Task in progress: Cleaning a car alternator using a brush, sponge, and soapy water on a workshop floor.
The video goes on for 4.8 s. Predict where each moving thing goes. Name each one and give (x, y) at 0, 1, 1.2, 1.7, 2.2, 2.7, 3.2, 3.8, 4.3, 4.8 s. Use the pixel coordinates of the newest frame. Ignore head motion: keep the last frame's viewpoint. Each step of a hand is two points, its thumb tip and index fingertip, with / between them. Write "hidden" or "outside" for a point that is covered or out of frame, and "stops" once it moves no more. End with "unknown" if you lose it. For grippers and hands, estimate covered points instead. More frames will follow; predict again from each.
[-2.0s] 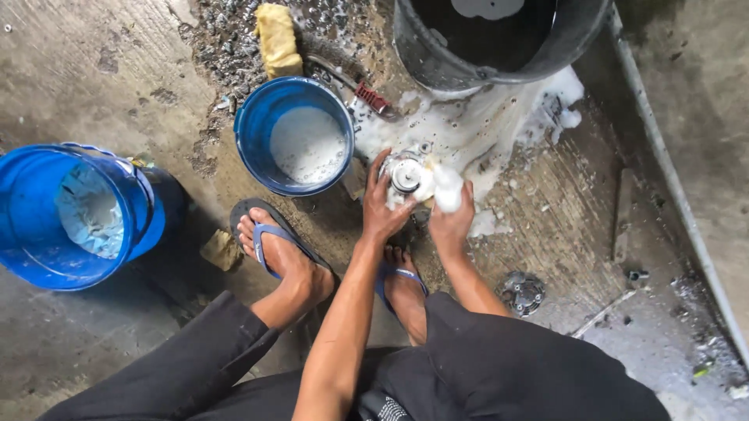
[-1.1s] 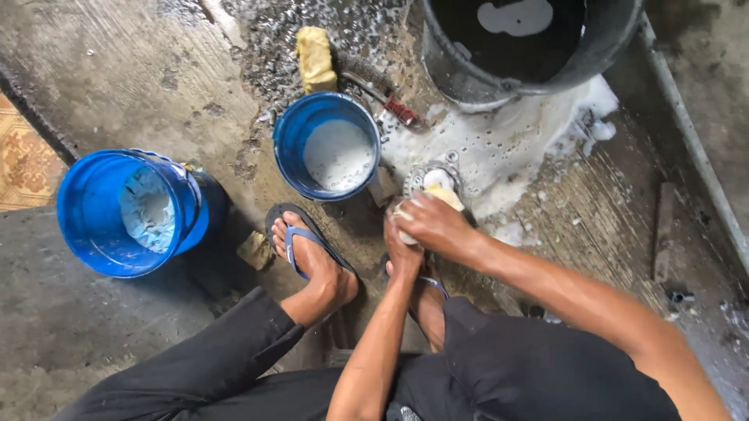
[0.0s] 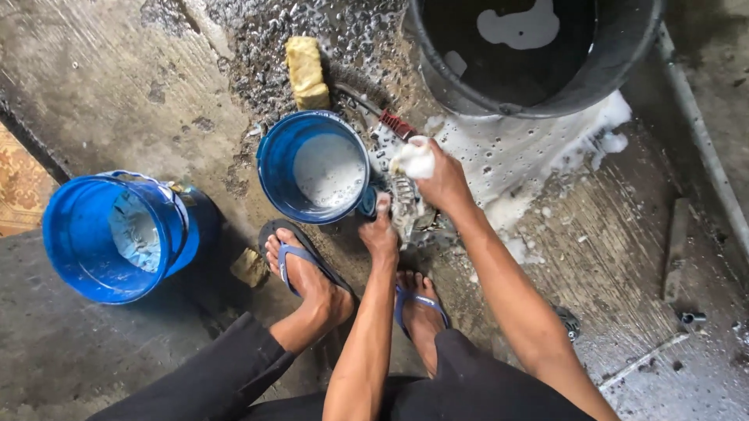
metal car alternator: (406, 205) (399, 207) (406, 215) (409, 206) (438, 206) (437, 198) (440, 196) (450, 188) (457, 181) (454, 175)
soapy yellow sponge: (413, 160) (417, 215) (400, 163) (452, 250) (501, 210) (455, 233) (468, 235) (492, 204) (491, 201) (491, 190)
left hand: (387, 202)/(385, 212) (389, 215)/(380, 215) (389, 217)/(376, 216) (395, 207)/(387, 216) (421, 196)/(409, 197) (407, 182)/(403, 200) (446, 240)/(442, 181) (477, 218)/(444, 155) (471, 220)/(450, 149) (471, 195)/(435, 152)
right hand: (413, 183)/(423, 145) (420, 217)/(418, 204) (405, 176)/(401, 155) (451, 273)/(455, 240) (492, 230)/(514, 194) (461, 264)/(463, 243) (465, 243)/(481, 234) (483, 210)/(500, 197) (489, 206)/(499, 199) (480, 206)/(503, 172)

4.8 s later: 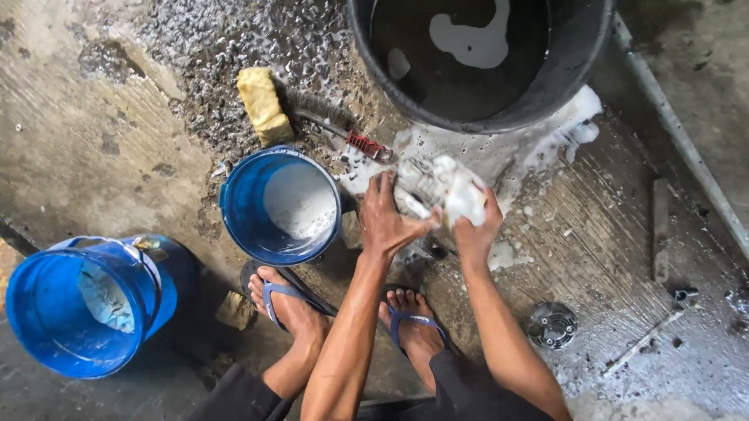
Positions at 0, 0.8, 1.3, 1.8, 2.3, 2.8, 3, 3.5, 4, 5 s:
metal car alternator: (421, 193) (383, 178) (417, 205) (431, 202) (433, 202) (427, 201) (429, 194) (429, 208) (393, 240) (380, 241)
soapy yellow sponge: (463, 199) (418, 174) (456, 221) (443, 216) (477, 218) (486, 227) (462, 200) (468, 206) (432, 222) (433, 213)
left hand: (441, 212)/(399, 172) (406, 191)/(360, 179) (427, 223)/(392, 202) (414, 188)/(416, 177) (403, 186)/(410, 181) (386, 179)/(393, 168) (432, 142)/(407, 141) (414, 169)/(402, 156) (372, 250)/(383, 241) (399, 264)/(350, 236)
right hand: (455, 216)/(472, 180) (418, 190)/(417, 159) (439, 229)/(444, 200) (438, 218)/(442, 208) (477, 225)/(487, 203) (482, 229)/(490, 216) (458, 209)/(482, 189) (481, 206)/(492, 195) (432, 222)/(430, 202) (426, 239)/(419, 228)

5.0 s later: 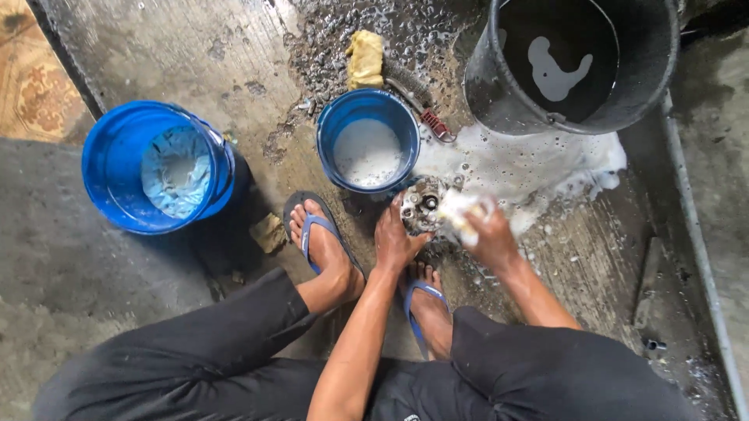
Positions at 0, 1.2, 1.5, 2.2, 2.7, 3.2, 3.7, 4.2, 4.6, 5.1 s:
soapy yellow sponge: (461, 215) (353, 142) stops
wooden-handled brush: hidden (482, 243) (481, 236) (465, 206) (458, 224) (462, 221) (443, 180) (449, 214) (462, 226) (444, 185)
left hand: (432, 235)/(403, 192) (427, 218)/(404, 198) (414, 209)/(395, 199) (438, 222)/(414, 206) (439, 225)/(415, 209) (424, 208)/(422, 182) (426, 205)/(419, 179) (425, 206)/(419, 185) (434, 212)/(426, 182) (432, 211)/(422, 182)
right hand: (460, 225)/(460, 211) (475, 264)/(487, 253) (415, 285)/(419, 270) (472, 244)/(472, 228) (465, 246)/(468, 228) (472, 241)/(473, 226) (453, 209)/(451, 190) (456, 224)/(455, 213) (425, 242)/(429, 237) (461, 221)/(453, 197)

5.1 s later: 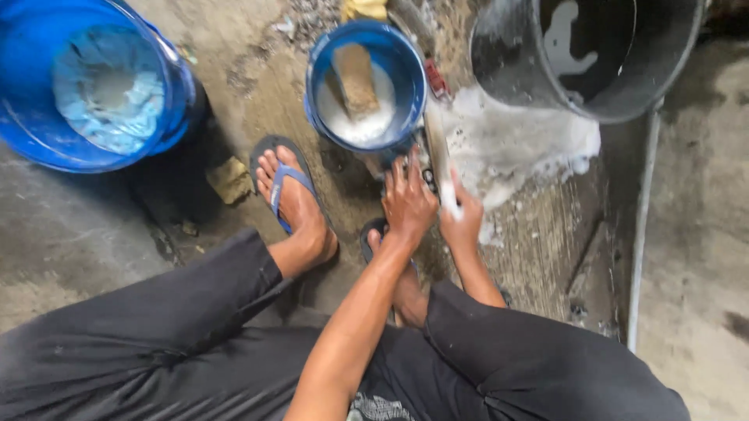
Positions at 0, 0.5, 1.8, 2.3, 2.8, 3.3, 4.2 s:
metal car alternator: (419, 172) (423, 170) (410, 186) (410, 186) (410, 186) (410, 186) (422, 191)
wooden-handled brush: (440, 154) (455, 196) (613, 152) (425, 126) (384, 98) (462, 154) (440, 222)
small blue bucket: (365, 85) (365, 85) (365, 85) (364, 98) (374, 79) (320, 42) (324, 52)
left hand: (419, 180)/(417, 146) (420, 182)/(417, 146) (387, 152)/(385, 165) (362, 156)/(330, 131) (377, 143)/(328, 101) (325, 96)/(288, 88) (408, 194)/(423, 174)
right hand: (448, 198)/(447, 170) (466, 234)/(461, 218) (605, 224)/(650, 186) (479, 164)/(468, 135) (381, 127)/(392, 127) (495, 200)/(479, 207) (430, 263)/(438, 246)

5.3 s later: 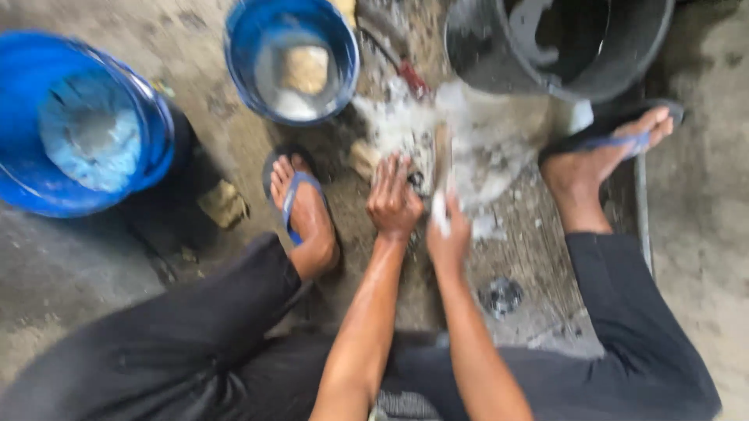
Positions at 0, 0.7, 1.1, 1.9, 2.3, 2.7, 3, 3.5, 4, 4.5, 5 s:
metal car alternator: (412, 175) (408, 167) (408, 174) (409, 176) (404, 173) (413, 181) (404, 176) (390, 173) (392, 160) (399, 161) (391, 170)
wooden-handled brush: (441, 171) (430, 182) (429, 215) (432, 215) (432, 186) (485, 236) (466, 224) (421, 173) (421, 208) (430, 209) (431, 182)
small tan block: (364, 158) (364, 158) (364, 158) (364, 158) (364, 158) (364, 158) (366, 132) (371, 110) stops
left hand: (402, 178)/(410, 155) (400, 173)/(406, 153) (400, 175)/(410, 153) (402, 180)/(412, 157) (396, 179)/(403, 156) (405, 179)/(414, 165) (386, 151)/(369, 142) (397, 157)/(391, 154) (407, 147)/(396, 143) (411, 142)/(398, 143) (405, 154)/(395, 153)
right hand: (435, 212)/(445, 191) (425, 231)/(427, 214) (420, 257)/(428, 239) (425, 260)/(430, 240) (421, 232)/(435, 211) (481, 269)/(489, 259) (464, 257)/(469, 247) (408, 223)/(421, 196) (411, 244)/(427, 222) (420, 251)/(430, 233) (420, 234)/(430, 205)

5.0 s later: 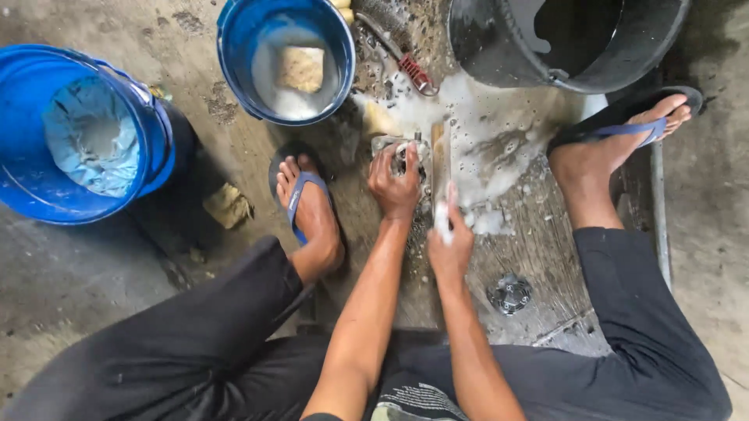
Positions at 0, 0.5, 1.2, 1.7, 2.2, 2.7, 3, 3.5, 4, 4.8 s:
metal car alternator: (399, 164) (405, 162) (404, 155) (401, 155) (405, 150) (401, 155) (406, 156) (410, 146) stops
wooden-handled brush: (441, 172) (439, 202) (443, 200) (435, 141) (437, 198) (433, 163) (439, 209) (381, 76) (353, 85) (468, 166)
small blue bucket: (287, 58) (287, 58) (287, 58) (287, 58) (287, 58) (287, 58) (287, 58) (295, 38) (333, 71) (299, 27)
left hand: (413, 146)/(402, 145) (419, 142)/(411, 146) (416, 139)/(409, 141) (416, 139)/(410, 141) (420, 136)/(413, 138) (418, 142)/(408, 145) (407, 136)/(402, 136) (324, 105)/(267, 101) (349, 118)/(294, 113) (358, 104)/(360, 104)
right hand: (431, 226)/(441, 196) (429, 250)/(443, 225) (438, 242)/(448, 222) (436, 187)/(441, 160) (435, 243)/(442, 219) (433, 202)/(441, 178) (442, 266)/(453, 239) (419, 145)/(412, 115) (341, 105)/(345, 111) (472, 228)/(481, 199)

